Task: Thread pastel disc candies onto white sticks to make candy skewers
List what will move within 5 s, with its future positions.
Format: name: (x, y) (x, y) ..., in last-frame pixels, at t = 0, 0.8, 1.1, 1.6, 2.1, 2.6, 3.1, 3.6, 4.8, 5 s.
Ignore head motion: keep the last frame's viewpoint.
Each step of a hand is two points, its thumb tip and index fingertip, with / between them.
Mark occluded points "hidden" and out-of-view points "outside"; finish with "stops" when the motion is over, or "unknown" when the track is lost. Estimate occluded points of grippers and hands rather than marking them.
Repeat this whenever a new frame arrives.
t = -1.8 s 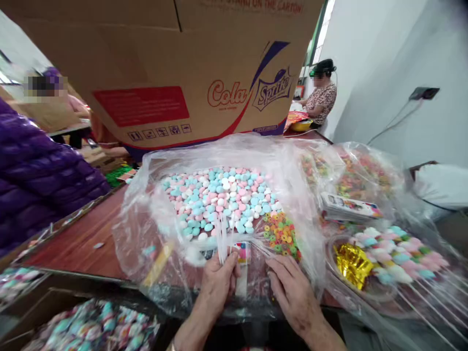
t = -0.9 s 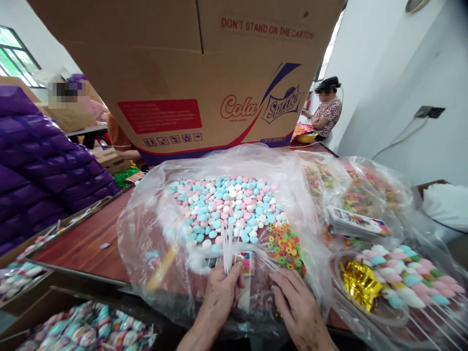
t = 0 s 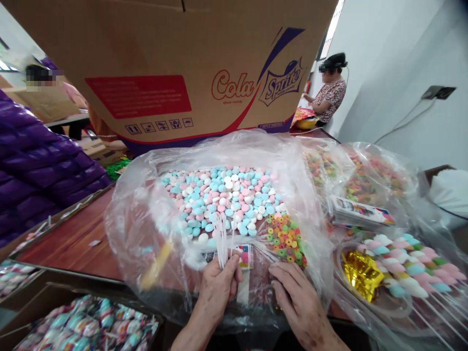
bundle of white sticks: (222, 243) (197, 229) (196, 233) (245, 244) (274, 255) (255, 252) (239, 245) (204, 242) stops
single white skewer stick: hidden hidden hidden hidden hidden (282, 240) (265, 240) (224, 238) (227, 232) (228, 233)
left hand: (239, 252)/(239, 266) (224, 236)/(224, 239) (215, 227)/(219, 236) (270, 247)/(272, 265) (289, 268)/(291, 308) (271, 263)/(277, 289) (257, 257)/(259, 264) (225, 247)/(225, 253) (228, 248)/(226, 251) (228, 249)/(226, 251)
right hand: (279, 283)/(268, 272) (281, 284)/(269, 273) (278, 284)/(268, 273) (276, 286)/(272, 250) (278, 261)/(265, 258) (278, 258)/(275, 272) (277, 255)/(268, 253) (284, 220)/(274, 222) (279, 231)/(278, 236) (278, 233)/(275, 236)

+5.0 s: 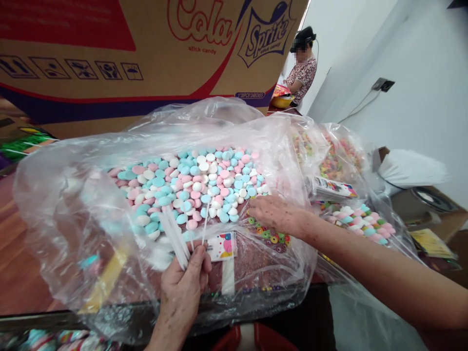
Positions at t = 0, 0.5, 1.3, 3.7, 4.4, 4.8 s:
right hand: (260, 217)/(256, 220) (253, 209)/(253, 211) (258, 217)/(254, 219) (300, 183)/(296, 187) (278, 233)/(268, 231) (276, 219)/(265, 216)

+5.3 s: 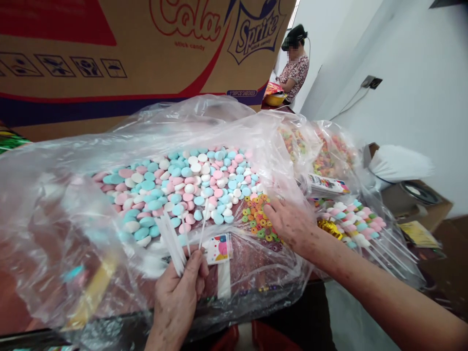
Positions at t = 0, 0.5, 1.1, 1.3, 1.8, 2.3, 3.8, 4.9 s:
bundle of white sticks: (172, 246) (173, 244) (172, 246) (173, 246) (173, 247) (174, 249) (175, 248) (200, 244)
single white skewer stick: (203, 230) (203, 231) (202, 232) (202, 231) (201, 234) (200, 236) (201, 236) (222, 229)
left hand: (204, 249)/(203, 251) (204, 250)/(203, 252) (201, 249)/(200, 251) (202, 249)/(202, 252) (199, 251)/(202, 256) (201, 251)/(203, 255) (202, 252)/(204, 256) (211, 254)/(215, 263)
right hand: (277, 221)/(266, 215) (273, 229)/(269, 228) (258, 235)/(254, 234) (261, 231)/(256, 232) (230, 217)/(219, 210) (244, 212)/(240, 212) (239, 216)/(230, 211) (234, 206)/(240, 202)

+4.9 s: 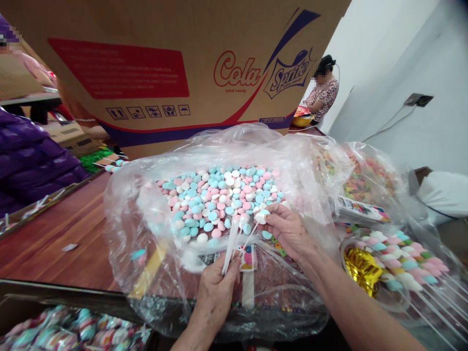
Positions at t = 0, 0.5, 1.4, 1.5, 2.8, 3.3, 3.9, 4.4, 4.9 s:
bundle of white sticks: (230, 247) (232, 248) (229, 251) (229, 252) (224, 251) (225, 247) (232, 248) (242, 249) (241, 248)
white disc candy: (261, 217) (257, 222) (260, 222) (260, 224) (242, 256) (245, 245) (247, 248) (252, 249) (252, 249)
blue disc candy: hidden (262, 217) (262, 215) (261, 217) hidden (246, 236) (250, 241) (254, 242) (254, 242)
left hand: (240, 257)/(242, 268) (240, 258)/(243, 265) (242, 259)/(243, 262) (241, 258)/(242, 259) (239, 258)/(240, 257) (244, 255)/(241, 261) (244, 258)/(244, 268) (248, 259)/(252, 268) (248, 261)/(249, 272)
right hand: (264, 216)/(268, 213) (260, 222)/(260, 217) (265, 218)/(261, 213) (266, 219)/(259, 215) (244, 250)/(232, 240) (281, 223)/(276, 224) (277, 224)/(271, 222) (267, 230)/(262, 221) (270, 227)/(264, 221)

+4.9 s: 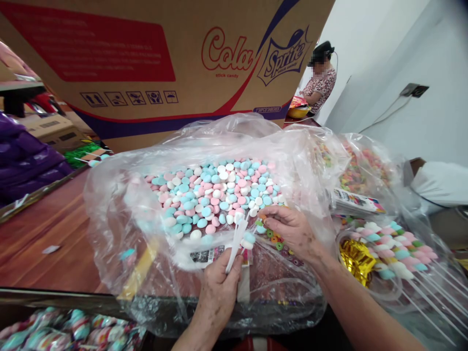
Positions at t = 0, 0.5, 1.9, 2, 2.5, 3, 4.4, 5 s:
bundle of white sticks: (235, 244) (234, 248) (217, 246) (219, 246) (218, 245) hidden (230, 245) (224, 245)
single white skewer stick: (250, 236) (247, 243) (239, 235) (239, 236) (239, 235) hidden (243, 235) (239, 239)
white disc candy: (246, 245) (244, 251) (236, 243) (237, 244) (236, 243) hidden (240, 244) (236, 247)
blue disc candy: (249, 238) (247, 245) (238, 235) (239, 236) (238, 235) hidden (242, 237) (238, 241)
yellow-green ring candy: (261, 217) hidden (242, 227) (242, 229) (242, 229) hidden (245, 231) (241, 236)
blue disc candy: hidden hidden hidden hidden (253, 223) (257, 212) (246, 223) (243, 229)
left hand: (243, 257)/(244, 268) (242, 259)/(240, 277) (237, 252)/(237, 256) stops
right hand: (265, 222)/(259, 216) (254, 243)/(245, 244) (258, 224)/(251, 224) (260, 220)/(254, 219) (259, 225)/(253, 225) (260, 213)/(261, 209) (254, 227)/(243, 218) (269, 215)/(260, 213)

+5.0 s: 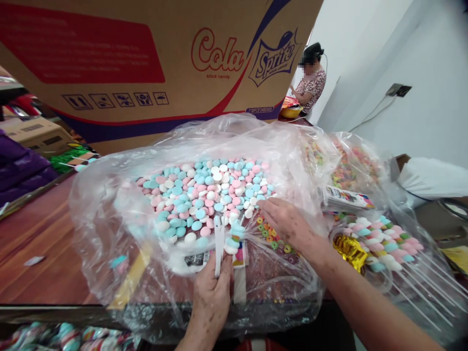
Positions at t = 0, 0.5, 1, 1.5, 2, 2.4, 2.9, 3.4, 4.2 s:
bundle of white sticks: (219, 248) (219, 248) (221, 247) (229, 247) (226, 249) (219, 249) (196, 257) (197, 257) (204, 255)
single white skewer stick: (234, 241) (234, 242) (235, 242) (240, 244) (238, 244) (234, 242) (219, 242) (220, 241) (224, 239)
white disc candy: (230, 250) (231, 250) (232, 251) (236, 253) (235, 253) (230, 253) (217, 253) (217, 252) (221, 251)
blue disc candy: (233, 243) (233, 243) (234, 244) (239, 247) (237, 247) (233, 247) (218, 246) (219, 245) (223, 244)
yellow-green ring candy: (235, 238) (236, 238) (237, 239) (242, 242) (240, 242) (235, 242) (219, 240) (220, 239) (225, 238)
blue disc candy: (238, 231) (238, 230) (239, 231) (245, 233) (242, 234) (237, 235) (220, 231) (221, 230) (225, 229)
orange ring candy: hidden hidden hidden (252, 217) (245, 226) (240, 226) (222, 222) (223, 221) (228, 221)
left hand: (231, 257)/(230, 276) (230, 258)/(233, 268) (232, 258)/(233, 274) (234, 259)/(238, 268) (234, 259)/(233, 278) (232, 259)/(230, 280) (220, 254)/(223, 278) (221, 254)/(224, 278) (224, 255)/(226, 271)
right hand: (263, 215)/(255, 214) (265, 219)/(260, 222) (262, 219)/(255, 220) (252, 217)/(252, 213) (248, 229)/(240, 225) (248, 225)/(238, 216) (249, 214)/(244, 218) (239, 219)/(234, 216) (257, 226)/(250, 228)

